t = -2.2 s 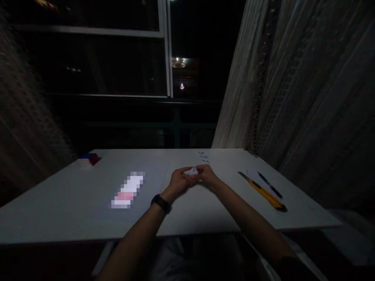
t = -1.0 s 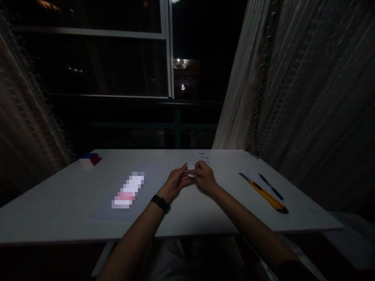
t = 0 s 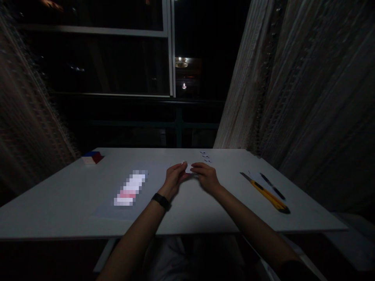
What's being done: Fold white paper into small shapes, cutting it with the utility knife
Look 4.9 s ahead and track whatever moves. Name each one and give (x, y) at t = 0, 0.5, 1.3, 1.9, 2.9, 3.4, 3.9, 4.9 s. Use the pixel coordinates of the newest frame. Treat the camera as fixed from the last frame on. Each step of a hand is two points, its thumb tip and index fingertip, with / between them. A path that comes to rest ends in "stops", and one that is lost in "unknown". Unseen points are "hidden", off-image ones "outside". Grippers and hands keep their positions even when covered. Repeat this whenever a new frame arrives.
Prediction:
small folded white paper: (188, 169) (187, 171) (190, 172) (192, 175) (195, 177) stops
left hand: (187, 164)/(186, 167) (190, 168)/(187, 165) (193, 169)/(189, 168) (192, 171)/(190, 171) (196, 173)/(192, 172) (197, 175)/(192, 173) (198, 176)/(194, 173) (198, 175)/(194, 176)
right hand: (197, 173)/(189, 171) (195, 172)/(189, 172) (194, 170)/(193, 171) (195, 173)/(195, 172) stops

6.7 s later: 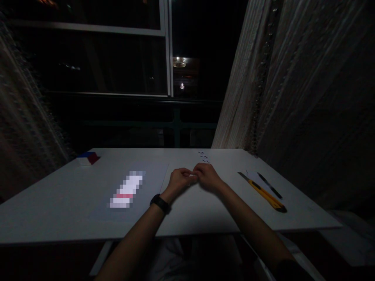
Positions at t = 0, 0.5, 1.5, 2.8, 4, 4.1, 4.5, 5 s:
left hand: (197, 178)/(192, 175) (195, 175)/(189, 176) (192, 171)/(188, 172) (194, 171)/(193, 171) (190, 170)/(188, 169) stops
right hand: (194, 172)/(193, 175) (195, 163)/(194, 170) (189, 178)/(192, 180) (191, 177)/(192, 177) (189, 177)/(189, 172) (189, 175)/(191, 171) (189, 173)/(192, 170) (189, 172)/(192, 173)

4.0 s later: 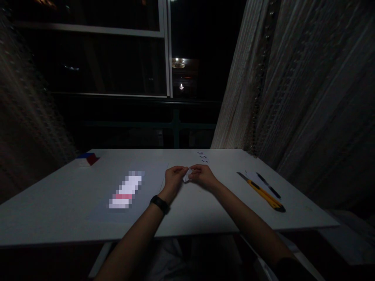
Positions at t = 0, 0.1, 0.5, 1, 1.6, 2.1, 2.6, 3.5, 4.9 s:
right hand: (188, 177)/(189, 172) (189, 175)/(190, 171) (189, 173)/(191, 171) (188, 172)/(191, 173) (190, 171)/(192, 172) (191, 169)/(193, 169) (190, 172)/(191, 170) stops

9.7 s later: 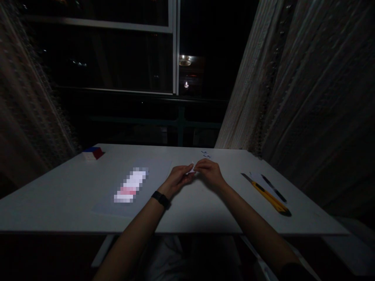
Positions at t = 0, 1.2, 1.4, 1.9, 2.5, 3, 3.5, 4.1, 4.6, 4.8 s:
small folded white paper: (192, 169) (190, 167) (190, 168) (190, 167) (191, 169) (189, 170) (190, 172) (193, 177) stops
right hand: (195, 168)/(195, 169) (194, 167)/(197, 172) (195, 167)/(196, 172) (195, 167)/(195, 172) (195, 165)/(195, 172) (193, 168)/(194, 173) (194, 174)/(197, 176) (193, 177)/(195, 178) (194, 176)/(196, 177) (194, 170)/(197, 172)

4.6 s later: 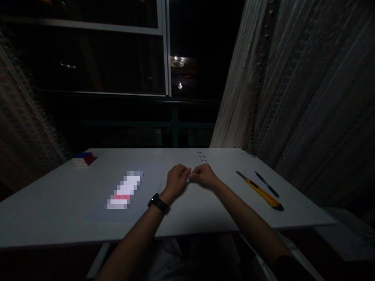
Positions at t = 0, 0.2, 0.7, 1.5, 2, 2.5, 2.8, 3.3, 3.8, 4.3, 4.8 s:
small folded white paper: (189, 177) (189, 176) (193, 175) (191, 173) (191, 172) (192, 170) (193, 170) (192, 171) (193, 170) (196, 184) (199, 191)
left hand: (190, 170)/(189, 175) (188, 167)/(188, 172) (193, 172)/(191, 174) (190, 171)/(190, 174) (188, 169)/(188, 175) (188, 169)/(188, 176) (189, 169)/(187, 177) (189, 170)/(188, 176) (189, 168)/(187, 176) (195, 179)/(192, 184) (197, 189)/(195, 194)
right hand: (189, 177)/(192, 178) (189, 171)/(192, 173) (191, 167)/(193, 170) (189, 167)/(192, 169) (190, 167)/(195, 170) (190, 171)/(193, 165) (190, 171)/(194, 164) (192, 173)/(193, 165) (193, 173)/(194, 165) (198, 183)/(195, 174) (200, 192)/(197, 181)

